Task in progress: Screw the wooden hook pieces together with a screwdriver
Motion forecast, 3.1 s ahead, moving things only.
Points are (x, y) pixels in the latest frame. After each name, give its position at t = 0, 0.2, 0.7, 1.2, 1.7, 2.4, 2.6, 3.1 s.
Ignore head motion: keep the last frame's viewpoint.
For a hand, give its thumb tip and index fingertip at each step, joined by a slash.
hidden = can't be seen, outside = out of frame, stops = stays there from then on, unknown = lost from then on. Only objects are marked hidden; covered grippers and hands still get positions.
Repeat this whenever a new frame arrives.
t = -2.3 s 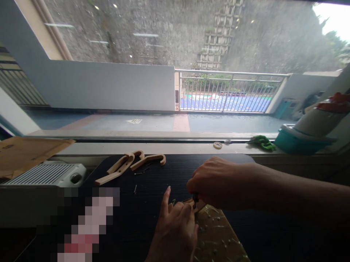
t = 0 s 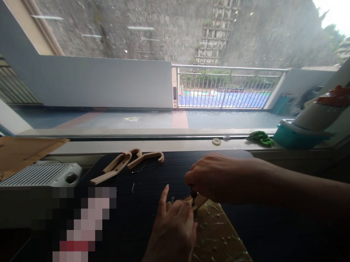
right hand: (201, 186)/(204, 193) (194, 188)/(202, 191) (205, 187)/(208, 193) (198, 190)/(208, 193) (202, 191)/(208, 193) (200, 186)/(209, 197) (198, 184)/(210, 191) (204, 194)/(208, 199)

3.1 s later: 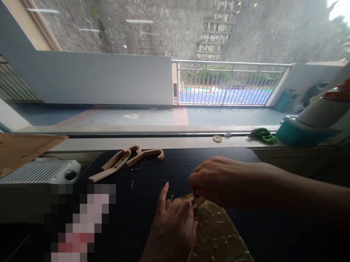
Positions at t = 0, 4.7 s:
black-handled screwdriver: (196, 192) (259, 237)
wooden hook piece: (194, 200) (197, 239)
tape-wrapped cardboard box: (217, 232) (236, 254)
left hand: (193, 219)/(197, 218) (190, 218)/(199, 207)
right hand: (204, 193)/(208, 198) (267, 237)/(260, 225)

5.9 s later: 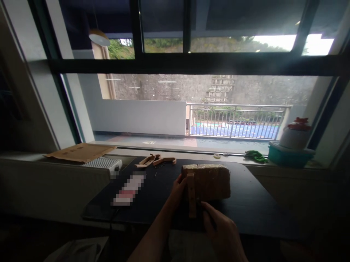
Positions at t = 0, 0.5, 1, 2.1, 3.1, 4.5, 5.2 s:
black-handled screwdriver: (203, 208) (200, 201) stops
tape-wrapped cardboard box: (207, 182) (205, 179) (203, 178) (203, 178) (200, 176) stops
right hand: (207, 213)/(200, 203) (203, 206)/(198, 195) (204, 203)/(196, 194) (204, 206)/(198, 201) (201, 201)/(196, 198) (198, 199)/(194, 196) (198, 199)/(197, 200)

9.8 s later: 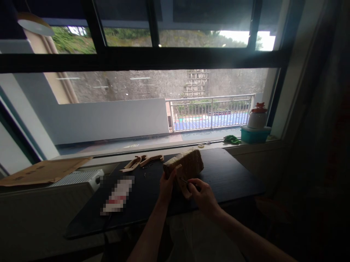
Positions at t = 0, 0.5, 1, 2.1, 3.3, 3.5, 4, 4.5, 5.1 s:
right hand: (191, 184)/(187, 182) (192, 187)/(189, 188) (193, 187)/(189, 181) (191, 186)/(188, 187) (194, 189)/(190, 183) (197, 191)/(193, 187) (192, 187)/(189, 186) (191, 188)/(188, 187) (193, 187)/(190, 183)

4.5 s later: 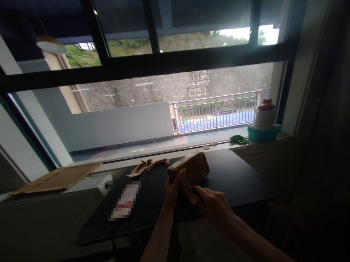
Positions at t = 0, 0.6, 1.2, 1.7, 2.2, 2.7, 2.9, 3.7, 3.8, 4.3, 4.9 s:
right hand: (197, 194)/(194, 192) (199, 192)/(195, 188) (197, 191)/(193, 188) (201, 191)/(194, 191) (200, 190)/(195, 187) (198, 189)/(196, 185) (200, 192)/(193, 190) (201, 192)/(195, 190) (202, 192)/(194, 190) (198, 191)/(193, 183) (198, 190)/(195, 187)

